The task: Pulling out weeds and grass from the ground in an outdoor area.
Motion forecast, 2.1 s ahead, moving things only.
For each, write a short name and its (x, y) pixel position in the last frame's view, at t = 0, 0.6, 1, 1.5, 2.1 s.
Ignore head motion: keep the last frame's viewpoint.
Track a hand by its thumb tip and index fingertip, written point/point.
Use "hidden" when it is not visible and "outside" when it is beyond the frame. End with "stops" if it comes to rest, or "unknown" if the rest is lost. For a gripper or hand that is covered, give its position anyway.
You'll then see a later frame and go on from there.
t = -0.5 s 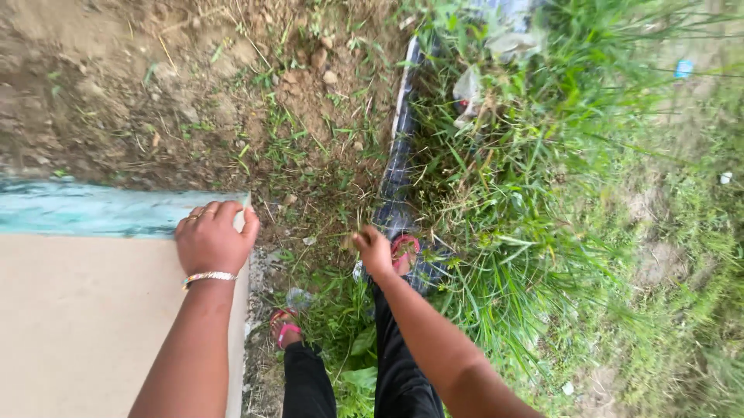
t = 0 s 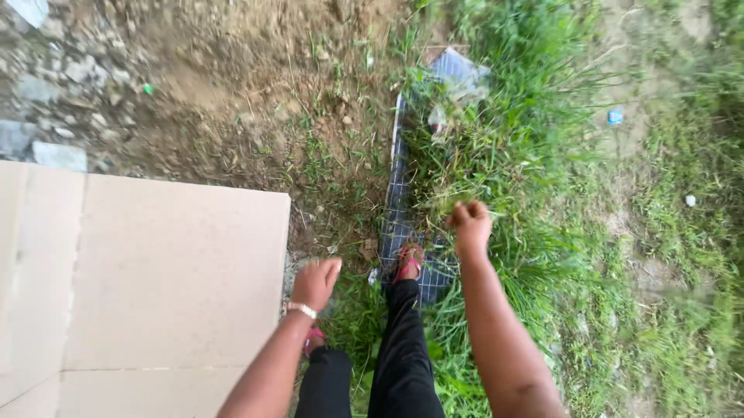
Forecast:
left hand: (338, 264)/(337, 260) (330, 327)/(328, 316) (384, 307)/(383, 302) (385, 277)/(385, 275) (383, 223)/(379, 231)
right hand: (460, 203)/(461, 200) (511, 316)/(515, 310) (479, 333)/(478, 328) (449, 335)/(449, 332) (402, 309)/(404, 306)

